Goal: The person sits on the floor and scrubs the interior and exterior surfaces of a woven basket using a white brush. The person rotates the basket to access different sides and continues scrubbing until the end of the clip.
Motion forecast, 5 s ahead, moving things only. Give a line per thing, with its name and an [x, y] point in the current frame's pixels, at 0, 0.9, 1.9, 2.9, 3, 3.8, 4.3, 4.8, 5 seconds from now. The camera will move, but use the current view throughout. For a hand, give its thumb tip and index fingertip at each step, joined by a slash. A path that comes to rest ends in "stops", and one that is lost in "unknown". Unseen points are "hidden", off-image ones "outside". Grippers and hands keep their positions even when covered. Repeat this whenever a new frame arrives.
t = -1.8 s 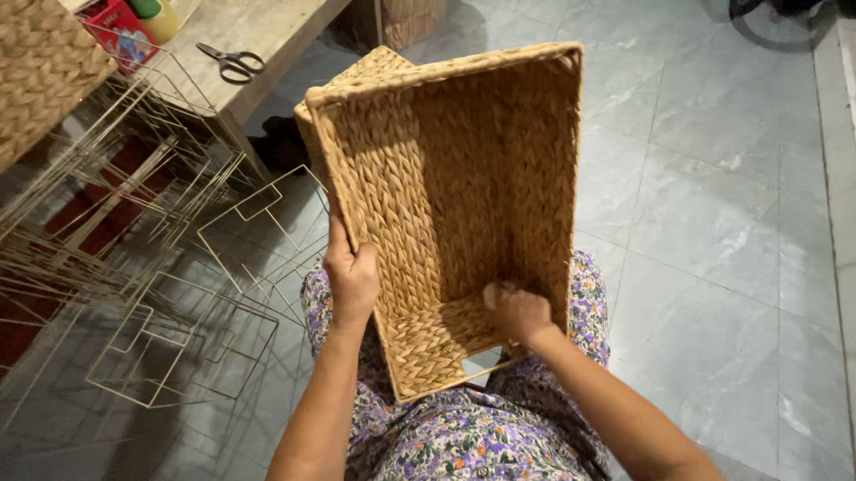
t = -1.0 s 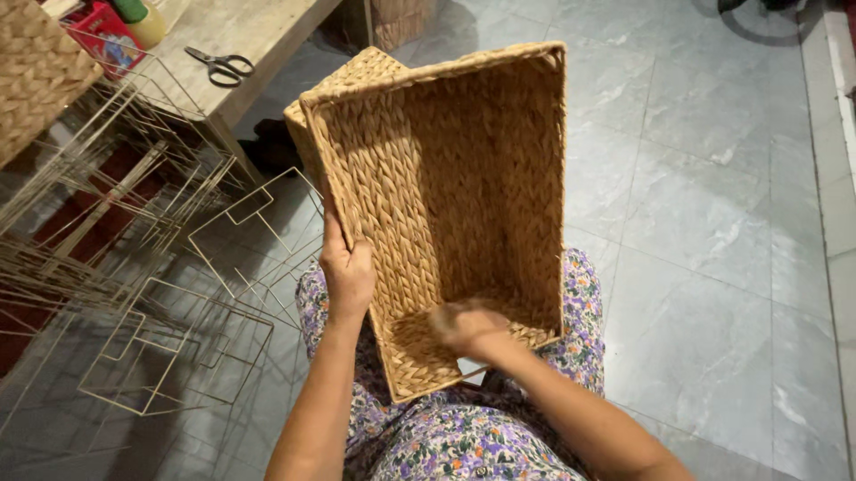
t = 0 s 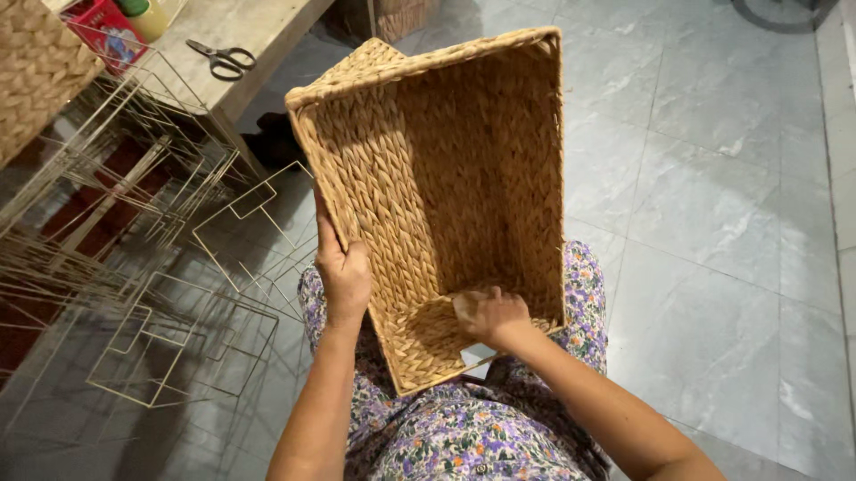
large rectangular woven basket: [444, 203] [444, 209] [464, 197] stops
white oval scrub brush: [468, 309] [423, 326] [451, 310] [448, 313] [449, 314] [504, 294] [460, 301] [407, 319] [481, 282]
left hand: [354, 244]/[321, 190] [358, 247]/[328, 198] [362, 228]/[332, 163] outside outside [367, 257]/[345, 205] [376, 251]/[336, 198] stops
right hand: [454, 309]/[464, 293] [415, 327]/[430, 325] [453, 324]/[449, 296] [442, 330]/[445, 293] [442, 331]/[444, 292] [499, 307]/[504, 287] [460, 309]/[470, 292] [399, 319]/[404, 304] [458, 291]/[474, 282]

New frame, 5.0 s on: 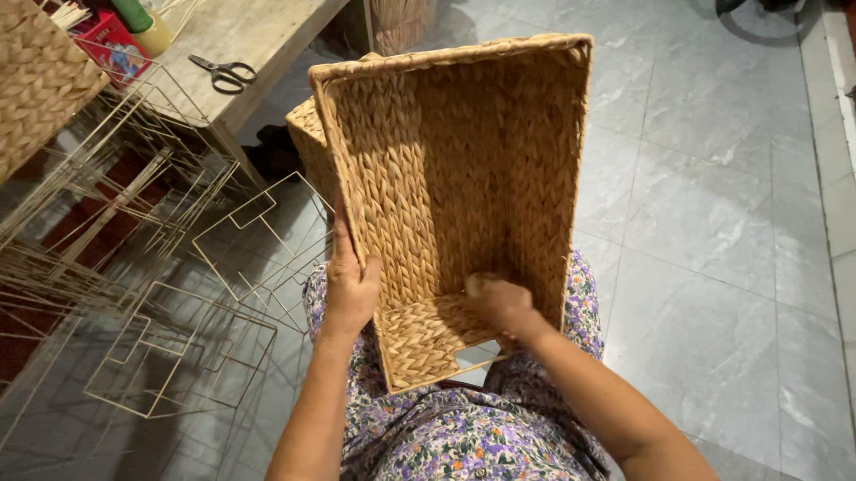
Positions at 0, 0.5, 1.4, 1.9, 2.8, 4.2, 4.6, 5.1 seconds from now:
large rectangular woven basket: [457, 204] [455, 201] [471, 263] [480, 261] [482, 269] stops
white oval scrub brush: [477, 286] [492, 284] [391, 358] [397, 361] [418, 341] [402, 320] [537, 296] [528, 300]
left hand: [370, 253]/[337, 199] [369, 240]/[335, 173] [480, 193]/[548, 155] [383, 233]/[399, 183] [338, 282]/[312, 239] [331, 280]/[308, 230] stops
right hand: [454, 295]/[470, 286] [484, 301]/[490, 280] [392, 367]/[388, 330] [393, 360]/[393, 336] [413, 337]/[436, 352] [399, 321]/[409, 301] [526, 297]/[532, 293] [524, 300]/[530, 299]

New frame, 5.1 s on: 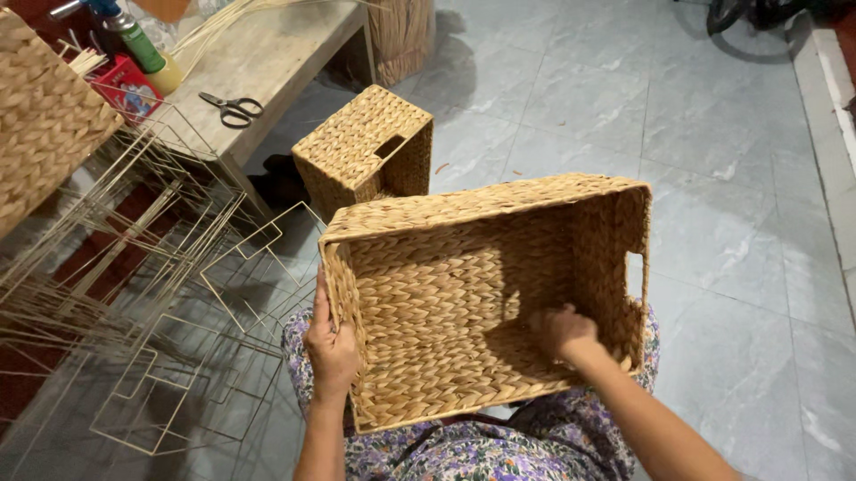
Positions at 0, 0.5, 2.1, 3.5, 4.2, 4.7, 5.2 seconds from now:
white oval scrub brush: [542, 325] [482, 327] [532, 325] [437, 356] [419, 355] [528, 326] [448, 345]
right hand: [537, 325]/[543, 324] [476, 338]/[486, 330] [536, 332]/[546, 328] [430, 356]/[461, 354] [412, 354]/[420, 331] [524, 327]/[528, 322] [445, 339]/[456, 334]

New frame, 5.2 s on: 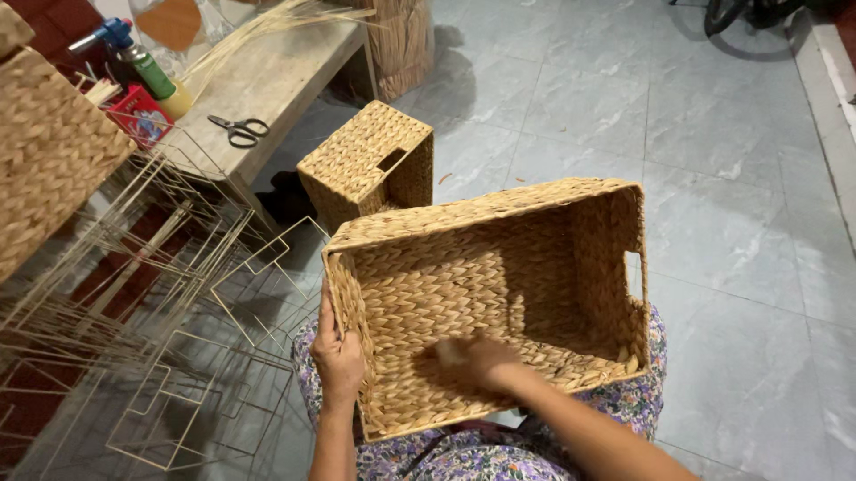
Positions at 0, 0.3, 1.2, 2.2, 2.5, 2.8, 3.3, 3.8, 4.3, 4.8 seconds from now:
white oval scrub brush: [449, 353] [559, 327] [517, 337] [480, 349] [414, 312] [432, 268] [494, 250] [554, 233] [412, 271] [483, 264]
right hand: [446, 346]/[458, 341] [549, 330]/[553, 328] [516, 336]/[524, 340] [465, 350]/[477, 345] [417, 330]/[420, 288] [441, 289]/[442, 250] [483, 267]/[511, 241] [530, 257]/[560, 243] [404, 290]/[428, 254] [475, 288]/[498, 244]

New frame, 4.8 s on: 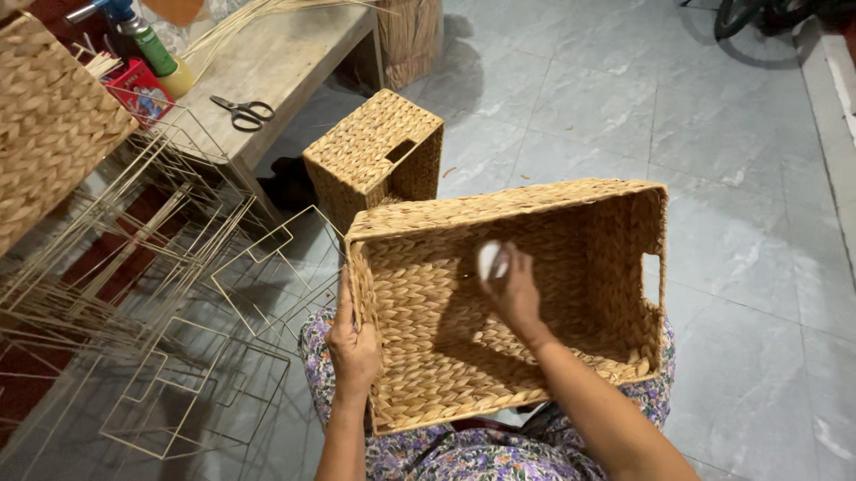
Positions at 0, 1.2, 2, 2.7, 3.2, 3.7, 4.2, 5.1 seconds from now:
white oval scrub brush: [492, 262] [537, 280] [424, 314] [515, 299] [543, 292] [475, 300] [418, 315] [416, 289]
right hand: [483, 286]/[508, 242] [525, 296]/[549, 273] [426, 334]/[430, 293] [522, 305]/[518, 280] [548, 300]/[551, 285] [471, 307]/[475, 282] [416, 321]/[412, 299] [412, 303]/[432, 255]

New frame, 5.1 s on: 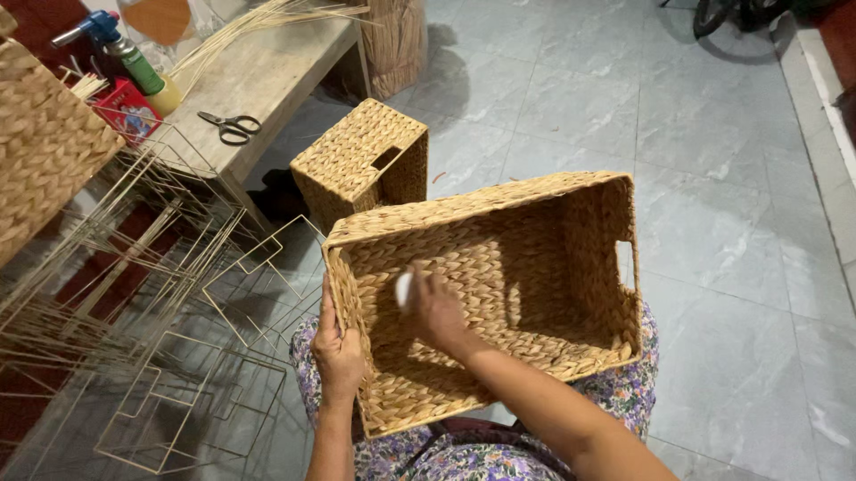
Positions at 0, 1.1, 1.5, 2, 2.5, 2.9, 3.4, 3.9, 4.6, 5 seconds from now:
white oval scrub brush: [407, 290] [371, 274] [528, 234] [485, 241] [483, 244] [512, 232] [373, 283] [545, 252] [439, 296] [467, 289]
right hand: [403, 304]/[421, 255] [374, 300]/[394, 260] [514, 242]/[543, 229] [478, 263]/[507, 227] [476, 266]/[506, 230] [496, 252]/[535, 227] [376, 308]/[389, 263] [524, 266]/[550, 256] [439, 319]/[451, 284] [468, 305]/[481, 281]

